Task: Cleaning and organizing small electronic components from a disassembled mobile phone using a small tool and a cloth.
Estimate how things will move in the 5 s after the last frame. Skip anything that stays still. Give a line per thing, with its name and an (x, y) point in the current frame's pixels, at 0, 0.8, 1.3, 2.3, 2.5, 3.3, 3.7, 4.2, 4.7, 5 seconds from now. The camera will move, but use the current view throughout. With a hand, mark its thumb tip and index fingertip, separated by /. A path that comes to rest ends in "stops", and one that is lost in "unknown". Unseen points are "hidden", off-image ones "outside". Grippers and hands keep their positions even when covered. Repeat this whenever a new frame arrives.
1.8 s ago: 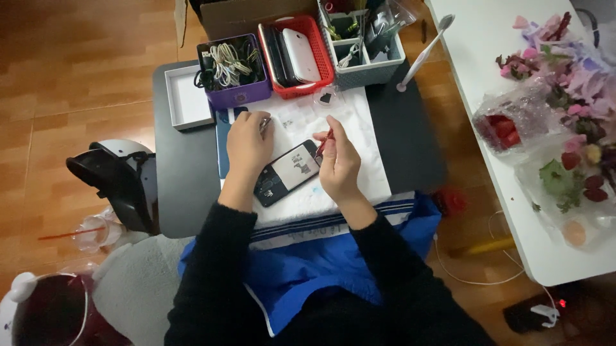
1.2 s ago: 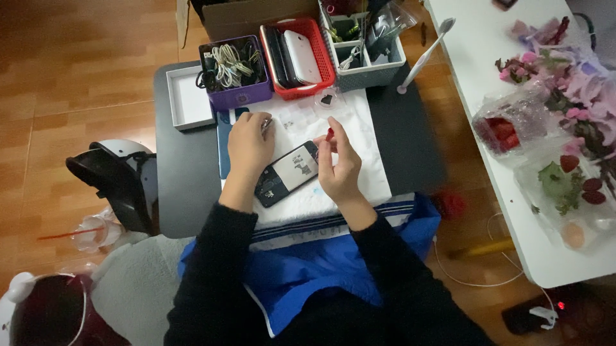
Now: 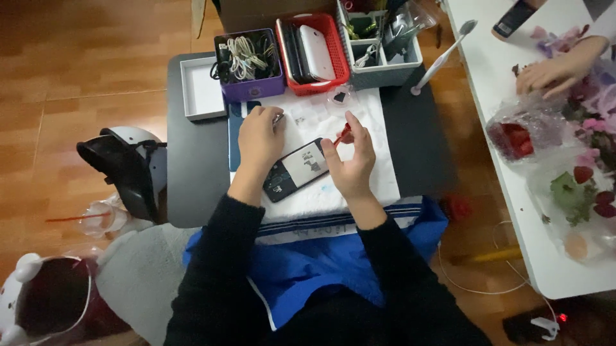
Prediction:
red precision screwdriver: (342, 136) (366, 136) (367, 138) (337, 139) (344, 128) (339, 102) (335, 121) (331, 123) (328, 122) (335, 131)
small metal phone component: (277, 120) (315, 150) (314, 148) (300, 128) (279, 112) (276, 117) stops
left hand: (281, 122)/(281, 113) (327, 153)/(332, 143) (325, 153)/(330, 144) (310, 130)/(311, 119) (285, 113)/(287, 106) (279, 121)/(279, 115) stops
right hand: (327, 139)/(351, 115) (378, 131)/(393, 113) (377, 130)/(392, 113) (328, 136)/(327, 137) (329, 124)/(331, 126) (340, 92)/(332, 102) (328, 109)/(327, 129) (322, 117)/(325, 130) (314, 123)/(320, 130) (318, 136)/(316, 129)

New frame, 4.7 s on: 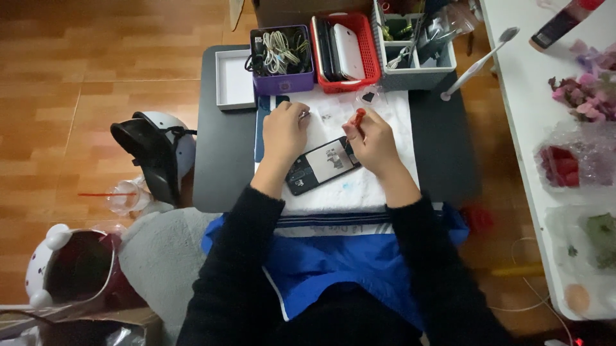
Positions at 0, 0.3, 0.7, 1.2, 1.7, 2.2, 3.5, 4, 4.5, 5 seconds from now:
red precision screwdriver: (356, 122) (363, 132) (354, 127) (352, 136) stops
right hand: (342, 122)/(347, 130) (345, 135)/(344, 128) (348, 134)/(362, 102) (356, 131)/(355, 113) (360, 132)/(363, 115) (359, 132)/(362, 117) stops

